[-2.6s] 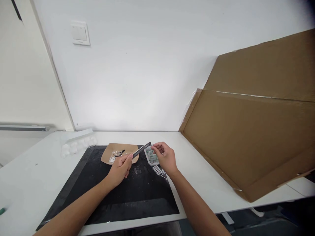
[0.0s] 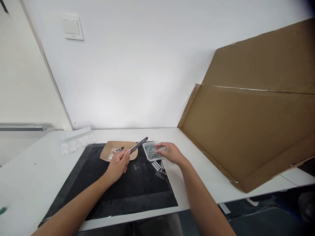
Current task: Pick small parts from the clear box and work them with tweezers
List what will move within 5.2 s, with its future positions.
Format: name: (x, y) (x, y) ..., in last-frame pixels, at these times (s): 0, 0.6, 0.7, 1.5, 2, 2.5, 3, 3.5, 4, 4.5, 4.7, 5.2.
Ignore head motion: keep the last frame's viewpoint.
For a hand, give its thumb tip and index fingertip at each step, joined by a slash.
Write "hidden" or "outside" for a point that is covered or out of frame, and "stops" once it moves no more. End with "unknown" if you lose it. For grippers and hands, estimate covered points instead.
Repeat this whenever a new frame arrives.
small artificial nail tip: hidden hidden (156, 147) (161, 138) (160, 139) (142, 152) (140, 151) (140, 152) (140, 150) (140, 151) (146, 147) (144, 149)
left hand: (130, 150)/(127, 161) (130, 151)/(126, 162) (130, 151)/(126, 162) (130, 151)/(126, 162) (130, 150)/(126, 161) (131, 151)/(129, 162) (135, 154)/(138, 158) (135, 154)/(140, 157) (135, 154)/(140, 159) (134, 154)/(138, 160) (134, 154)/(135, 163) (134, 153)/(139, 157)
right hand: (156, 150)/(154, 147) (156, 149)/(154, 147) (156, 148)/(155, 146) (161, 138)/(160, 138) (160, 139)/(159, 141) (144, 150)/(145, 152) (142, 152)/(142, 154) (142, 152)/(141, 152) (143, 152)/(143, 152) (142, 152)/(143, 152) (146, 148)/(146, 149) (145, 150)/(145, 151)

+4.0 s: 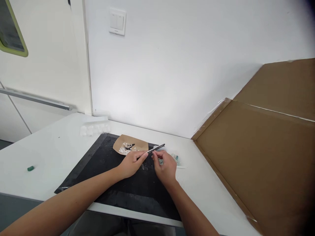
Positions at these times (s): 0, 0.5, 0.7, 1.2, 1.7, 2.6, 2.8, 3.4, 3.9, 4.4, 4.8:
left hand: (149, 154)/(152, 160) (148, 153)/(149, 161) (148, 153)/(145, 163) (148, 153)/(150, 157) (147, 153)/(146, 162) (147, 152)/(146, 161) (148, 153)/(144, 162) (148, 152)/(146, 161) (148, 153)/(147, 160) (148, 154)/(148, 161) (148, 154)/(145, 163)

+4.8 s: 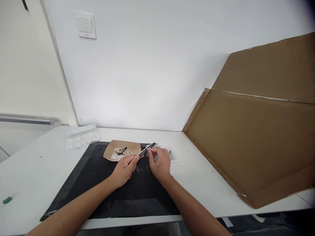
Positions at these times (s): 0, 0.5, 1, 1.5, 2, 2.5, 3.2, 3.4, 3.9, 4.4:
left hand: (139, 156)/(138, 166) (139, 157)/(138, 166) (139, 157)/(140, 164) (138, 157)/(139, 165) (139, 156)/(138, 166) (138, 156)/(139, 164) (139, 157)/(142, 162) (139, 156)/(141, 163) (139, 156)/(142, 162) (140, 157)/(140, 166)

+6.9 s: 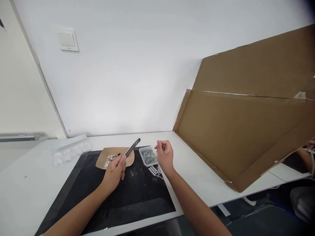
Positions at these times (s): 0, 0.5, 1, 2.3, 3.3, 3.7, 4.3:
black nail file: (131, 148) (126, 145) (128, 146) (137, 153) (136, 153) stops
small artificial nail tip: (158, 141) (162, 141) (149, 146) (136, 156) (140, 153) (149, 146) (155, 147)
left hand: (125, 156)/(130, 155) (122, 154)/(126, 153) (123, 154)/(127, 154) (130, 160)/(134, 163) (130, 159)/(134, 160) stops
right hand: (160, 141)/(159, 145) (164, 140)/(160, 144) (150, 146)/(150, 149) (137, 156)/(143, 161) (141, 153)/(143, 159) (150, 145)/(152, 151) (157, 150)/(155, 147)

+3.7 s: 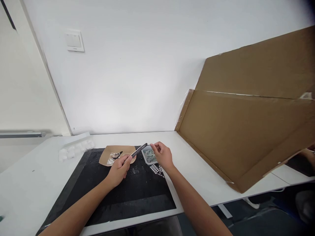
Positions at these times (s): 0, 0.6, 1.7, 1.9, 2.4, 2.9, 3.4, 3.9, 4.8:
small artificial nail tip: hidden hidden hidden hidden hidden hidden (155, 154) (156, 147) (154, 149)
right hand: (151, 144)/(153, 149) (158, 148)/(157, 146) (158, 146)/(153, 145) (158, 148)/(152, 144) (156, 149)/(156, 152) (155, 154)/(154, 152) (155, 154)/(155, 154) (157, 147)/(156, 148) (154, 148)/(154, 150)

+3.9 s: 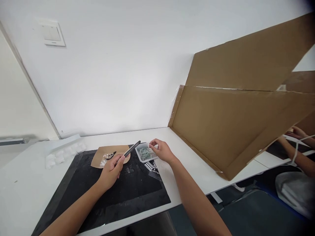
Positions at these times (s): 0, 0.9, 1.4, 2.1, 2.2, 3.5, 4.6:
black nail file: (131, 149) (129, 149) (125, 149) (121, 147) (118, 146) (127, 150) (127, 151)
small artificial nail tip: (150, 144) (147, 147) (144, 147) (147, 145) (143, 141) (132, 148) (132, 145)
left hand: (124, 158)/(128, 156) (123, 157)/(127, 155) (120, 158)/(123, 153) (116, 158)/(118, 148) (114, 157)/(116, 147) (120, 156)/(126, 158) (122, 158)/(126, 157)
right hand: (150, 145)/(150, 145) (147, 146)/(147, 147) (145, 147)/(144, 146) (148, 143)/(147, 144) (143, 142)/(143, 143) (135, 149)/(134, 149) (134, 146)/(132, 145)

